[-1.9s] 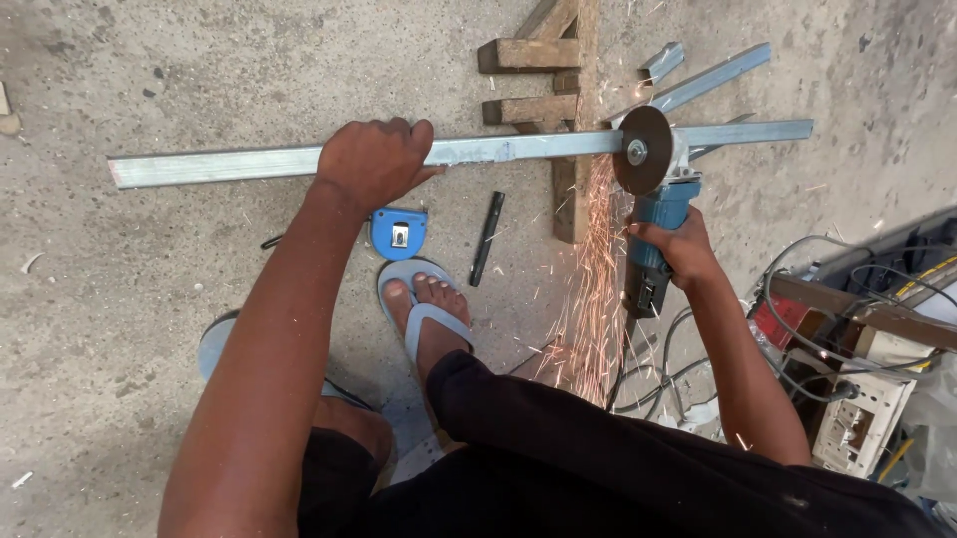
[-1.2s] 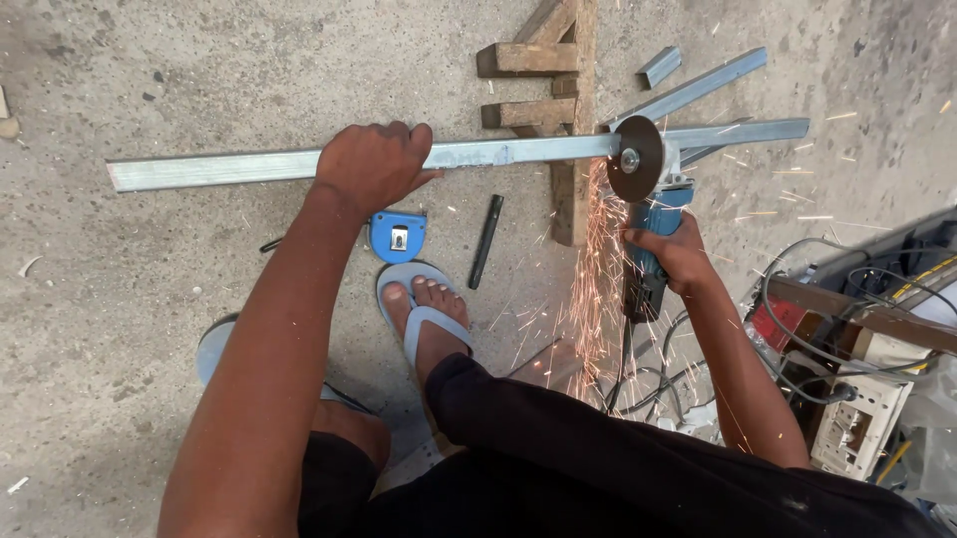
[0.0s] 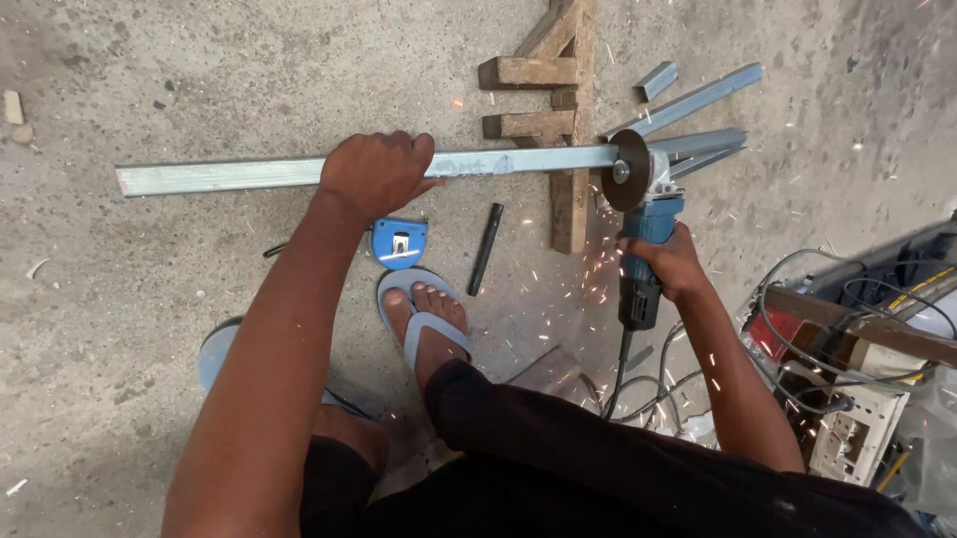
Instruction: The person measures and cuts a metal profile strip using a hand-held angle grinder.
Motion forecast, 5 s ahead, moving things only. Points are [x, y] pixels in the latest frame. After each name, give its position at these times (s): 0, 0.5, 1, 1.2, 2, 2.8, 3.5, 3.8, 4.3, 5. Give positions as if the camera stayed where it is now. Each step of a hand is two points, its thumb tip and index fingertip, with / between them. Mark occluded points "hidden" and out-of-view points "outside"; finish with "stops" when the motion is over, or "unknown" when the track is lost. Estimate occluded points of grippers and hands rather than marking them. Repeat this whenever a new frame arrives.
long galvanized metal profile strip: [374, 169] [381, 179] [418, 185] stops
blue angle grinder: [649, 233] [685, 275] [694, 316] [692, 318] [695, 322] [661, 292] stops
blue and white tape measure: [398, 242] [398, 242] [398, 242] [398, 242] [398, 242] [398, 242] [422, 268] [494, 303] [416, 360] [170, 278]
left hand: [439, 185]/[408, 158] [442, 199]/[412, 168] [566, 354]/[546, 313] [601, 375]/[591, 368] [648, 396]/[623, 350] [503, 332]/[515, 279] [439, 296]/[436, 240] [506, 319]/[519, 262] [446, 382]/[449, 309] [202, 277]/[192, 261]
right hand: [624, 245]/[626, 232] [671, 281]/[673, 249] [688, 317]/[677, 279] [698, 320]/[682, 282] [706, 329]/[679, 289] [629, 300]/[656, 297] [633, 290]/[665, 296] [571, 317]/[576, 279] [518, 301]/[522, 285] [613, 244]/[675, 222]

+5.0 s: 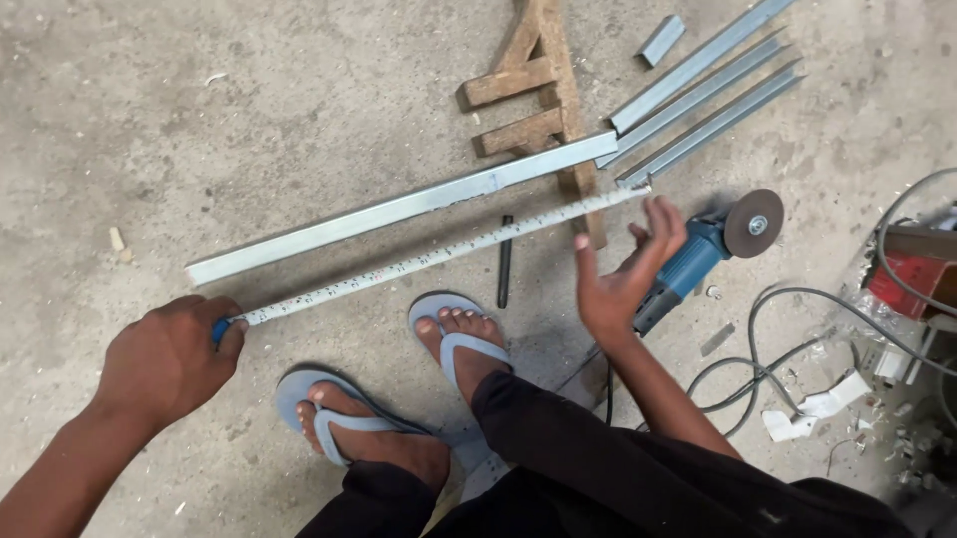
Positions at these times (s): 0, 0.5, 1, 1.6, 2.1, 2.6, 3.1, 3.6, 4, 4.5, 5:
blue and white tape measure: [223, 330] [459, 363] [598, 316] [609, 268] [598, 221] [712, 159] [705, 149] [708, 160] [705, 159] [658, 168] [618, 183]
left hand: [235, 329]/[230, 316] [460, 327]/[463, 320] [477, 374]/[467, 352] [453, 347]/[441, 320] [350, 248]/[341, 211] [332, 240]/[341, 215] [522, 269]/[507, 216] [553, 214]/[544, 212] [547, 181]/[539, 183] [548, 179]/[543, 188] [545, 175]/[537, 181]
right hand: [589, 232]/[648, 197] [448, 328]/[429, 311] [551, 287]/[560, 303] [550, 248]/[567, 256] [543, 205]/[550, 207] [663, 144]/[683, 147] [655, 136]/[674, 138] [656, 146]/[674, 148] [652, 150]/[664, 145] [628, 151]/[643, 145] [659, 117]/[682, 103]

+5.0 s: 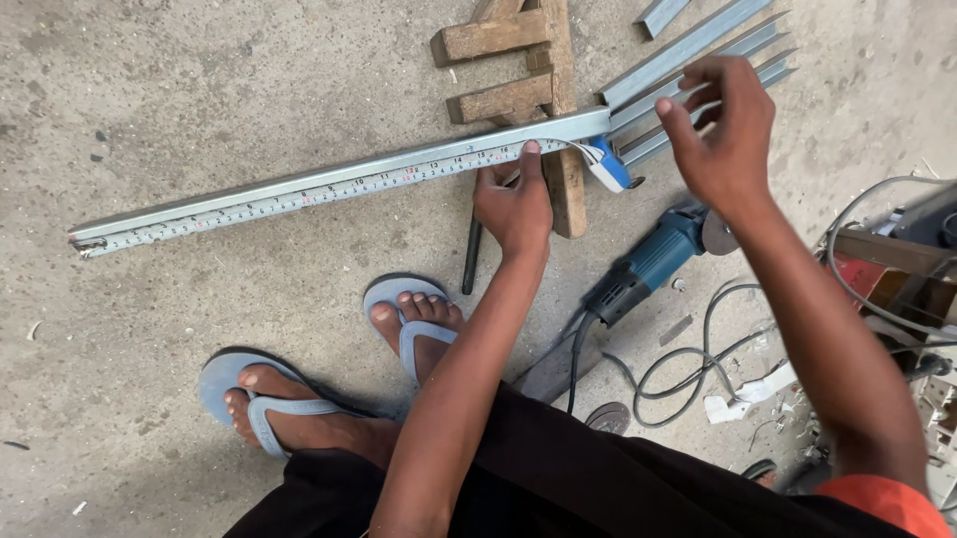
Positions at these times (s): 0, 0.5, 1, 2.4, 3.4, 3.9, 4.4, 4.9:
blue and white tape measure: [606, 164] [612, 158] [614, 164] [628, 160] [629, 153] [617, 155] stops
black marker pen: [473, 251] [473, 251] [543, 295] hidden hidden [568, 330] [554, 334] [567, 336]
left hand: [531, 147]/[521, 152] [536, 137]/[528, 141] [537, 142]/[528, 144] [544, 136]/[538, 146] [547, 131]/[536, 137] [536, 134]/[527, 136] stops
right hand: [664, 98]/[689, 85] [464, 261]/[498, 261] [534, 295]/[538, 268] [518, 288]/[499, 296] [521, 296]/[498, 282] [577, 305]/[549, 271] [556, 310]/[540, 283] [574, 304]/[549, 298]

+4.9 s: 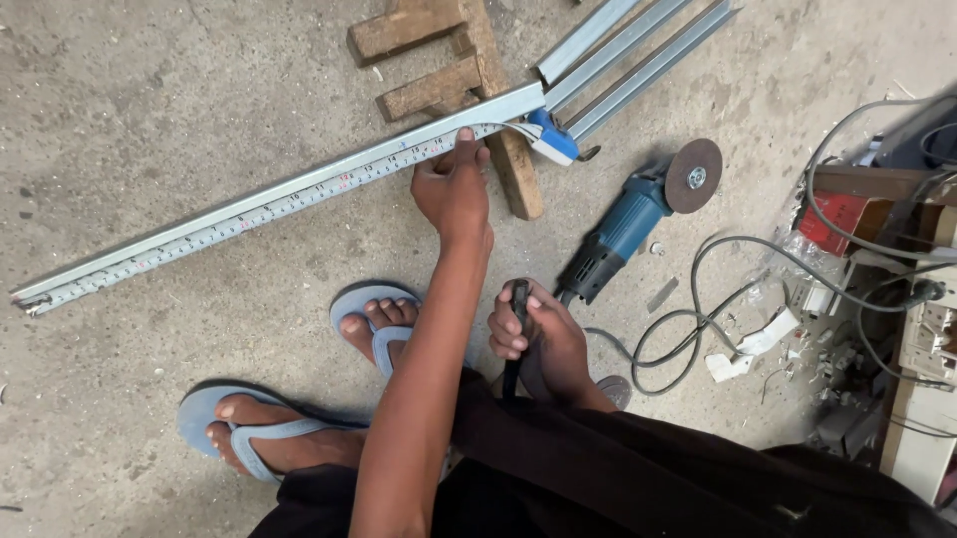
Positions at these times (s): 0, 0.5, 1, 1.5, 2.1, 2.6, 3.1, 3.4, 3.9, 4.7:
blue and white tape measure: [552, 138] [550, 141] [547, 141] [549, 141] [536, 145] [529, 121] [523, 125] [523, 125] [522, 145] [520, 183]
black marker pen: [514, 338] [509, 338] [499, 345] [501, 347] [563, 213] [445, 148] [434, 151] [432, 146] [466, 102] [555, 186]
left hand: [466, 133]/[462, 140] [467, 136]/[463, 144] [464, 136]/[460, 144] [463, 137]/[458, 144] [457, 140]/[451, 143] [458, 146]/[452, 150] [452, 142]/[448, 147] [460, 143]/[453, 150] [464, 134]/[455, 142] [458, 172]/[450, 158]
right hand: [531, 299]/[505, 297] [523, 288]/[488, 279] [512, 310]/[491, 316] [506, 322]/[493, 327] [541, 216]/[520, 188] [405, 168]/[412, 142] [397, 170]/[400, 148] [394, 163]/[400, 148] [421, 97]/[427, 64] [538, 165]/[520, 156]

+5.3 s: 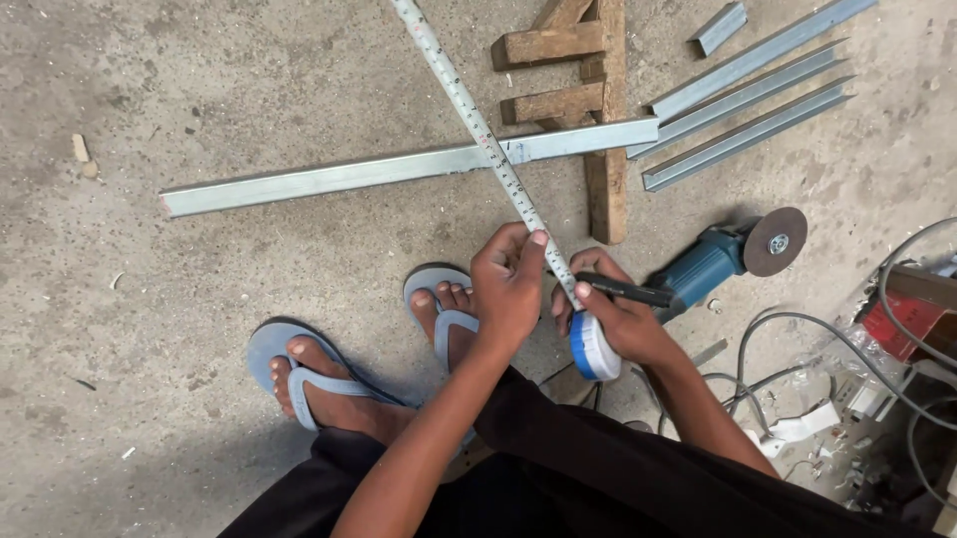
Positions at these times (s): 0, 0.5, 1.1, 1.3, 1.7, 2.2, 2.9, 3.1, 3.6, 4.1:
blue and white tape measure: [592, 345] [589, 314] [558, 276] [544, 295] [548, 281] stops
black marker pen: [616, 287] [645, 286] [573, 273] [558, 281] [580, 284] [516, 303] [541, 293] [542, 282] [513, 249] [485, 238]
small black marker cap: hidden [533, 318] [521, 303] [517, 297] [448, 258] [471, 241] hidden hidden hidden hidden
left hand: [540, 235]/[547, 238] [459, 219]/[468, 200] [540, 323]/[544, 319] [533, 290]/[517, 280] [457, 228]/[475, 217] [471, 247]/[458, 217] [530, 238]/[530, 195] [520, 234]/[526, 189] [476, 204]/[491, 198] [462, 199]/[474, 211]
right hand: [575, 284]/[569, 276] [630, 268]/[617, 256] [547, 261]/[564, 244] [535, 268]/[542, 252] [587, 281]/[551, 247] [501, 306]/[496, 259] [570, 290]/[565, 248] [586, 293]/[578, 255] [547, 286]/[553, 272] [535, 271]/[539, 251]

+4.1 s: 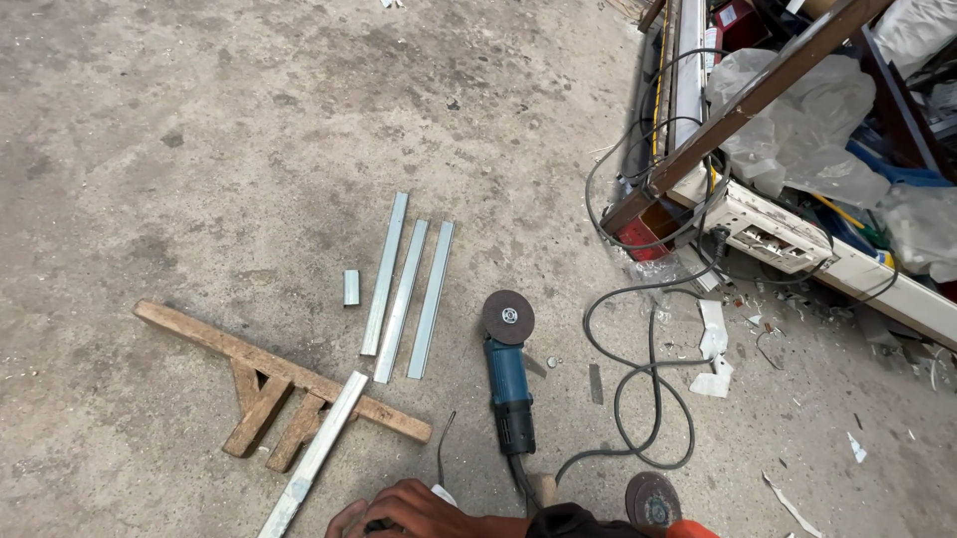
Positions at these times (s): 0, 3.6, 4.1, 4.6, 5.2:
long galvanized metal profile strip: [313, 459] [324, 443] [326, 443] [327, 435] [302, 440]
black marker pen: [378, 526] [403, 488] [375, 508] stops
left hand: [364, 504]/[383, 498] outside [301, 518]/[271, 510] [305, 512]/[281, 500] [368, 520]/[332, 488]
right hand: [381, 535]/[373, 517] [428, 525]/[411, 496] [413, 530]/[394, 500] [492, 402]/[507, 368] [496, 393]/[505, 375]

